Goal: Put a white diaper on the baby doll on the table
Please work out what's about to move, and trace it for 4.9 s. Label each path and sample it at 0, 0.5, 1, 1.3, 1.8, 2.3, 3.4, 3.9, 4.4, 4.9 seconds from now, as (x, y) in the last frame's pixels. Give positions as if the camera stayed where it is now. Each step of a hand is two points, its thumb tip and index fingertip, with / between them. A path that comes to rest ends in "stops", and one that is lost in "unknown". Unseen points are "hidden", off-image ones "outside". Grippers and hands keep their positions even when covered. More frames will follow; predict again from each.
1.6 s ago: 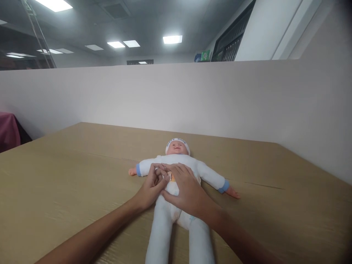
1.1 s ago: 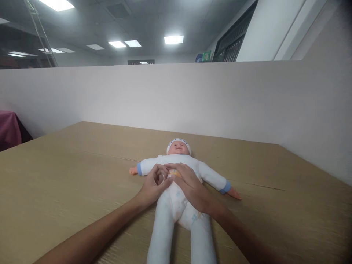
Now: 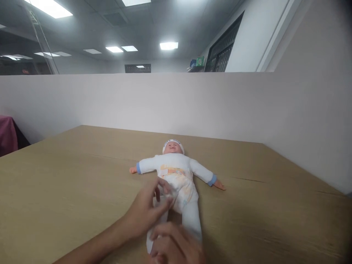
white patterned diaper: (178, 186) (178, 186) (178, 186) (178, 186) (177, 187) (178, 189) (180, 190) (179, 192) stops
left hand: (170, 195)/(168, 192) (168, 191)/(171, 173) (153, 217)/(159, 216) (162, 216)/(162, 205) (162, 213)/(172, 208) (155, 219)/(167, 204) (159, 216)/(169, 205) (175, 208)/(167, 195) (173, 207)/(168, 205) (172, 207)/(171, 207)
right hand: (160, 245)/(155, 251) (167, 254)/(172, 262) (188, 255)/(175, 246) (188, 222)/(184, 210) (190, 220)/(184, 208) (189, 216)/(186, 207) (191, 228)/(183, 212) (185, 212)/(189, 200) (188, 210)/(191, 204) (186, 213)/(186, 211)

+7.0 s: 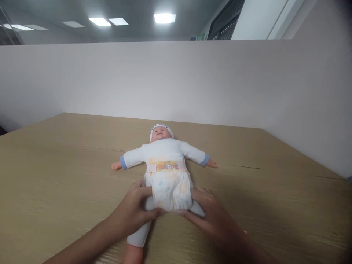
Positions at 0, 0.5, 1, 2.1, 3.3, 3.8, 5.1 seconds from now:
left hand: (164, 210)/(168, 200) (164, 209)/(167, 199) (161, 206)/(157, 204) (152, 209)/(156, 200) (153, 212)/(158, 198) (153, 212)/(160, 195) (156, 202)/(161, 195)
right hand: (179, 208)/(183, 211) (181, 208)/(179, 205) (174, 210)/(173, 207) unknown

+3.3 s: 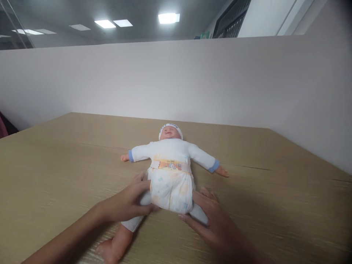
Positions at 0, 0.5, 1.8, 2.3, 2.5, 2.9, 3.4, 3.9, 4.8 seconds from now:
left hand: (157, 209)/(162, 196) (157, 209)/(164, 193) (160, 200)/(165, 193) (160, 203)/(165, 191) (158, 209)/(164, 189) (155, 207)/(164, 188) (155, 207)/(164, 190) (156, 207)/(164, 190) (158, 207)/(165, 189)
right hand: (182, 213)/(182, 211) (185, 211)/(186, 213) (181, 203)/(182, 209) (180, 202)/(178, 204) (180, 204)/(175, 200) (179, 204)/(176, 202) (179, 205)/(176, 202) (179, 205)/(177, 205) (180, 205)/(176, 206)

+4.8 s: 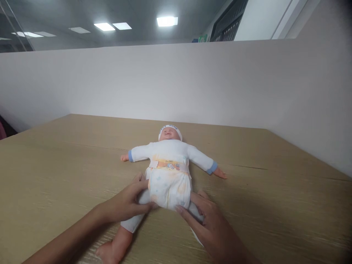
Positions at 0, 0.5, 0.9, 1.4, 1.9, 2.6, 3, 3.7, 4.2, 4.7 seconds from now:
left hand: (157, 206)/(163, 189) (158, 209)/(164, 189) (158, 211)/(165, 187) (158, 209)/(164, 189) (162, 207)/(162, 198) (161, 200)/(163, 196) (163, 205)/(164, 194) (154, 206)/(162, 194) (152, 206)/(162, 194) (160, 208)/(164, 190)
right hand: (179, 204)/(175, 206) (179, 211)/(181, 213) (181, 206)/(182, 210) (178, 207)/(178, 209) (177, 202)/(174, 205) (177, 202)/(175, 208) (177, 207)/(173, 203) (180, 207)/(175, 202) (180, 207)/(177, 206) (180, 206)/(177, 206)

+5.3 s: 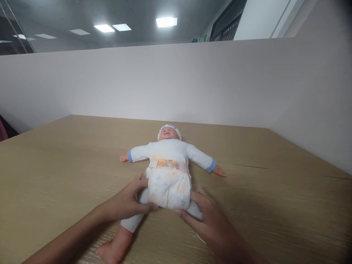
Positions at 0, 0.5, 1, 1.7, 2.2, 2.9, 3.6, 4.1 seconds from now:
left hand: (158, 209)/(164, 189) (159, 210)/(164, 187) (150, 207)/(159, 193) (151, 206)/(161, 186) (154, 204)/(160, 180) (150, 177)/(149, 186) (146, 173)/(143, 179) (142, 158)/(137, 145)
right hand: (179, 206)/(176, 206) (177, 208)/(171, 203) (180, 209)/(181, 209) (181, 212)/(178, 206) (180, 210)/(176, 191) (187, 200)/(182, 190) (190, 195)/(191, 194) (204, 169)/(208, 159)

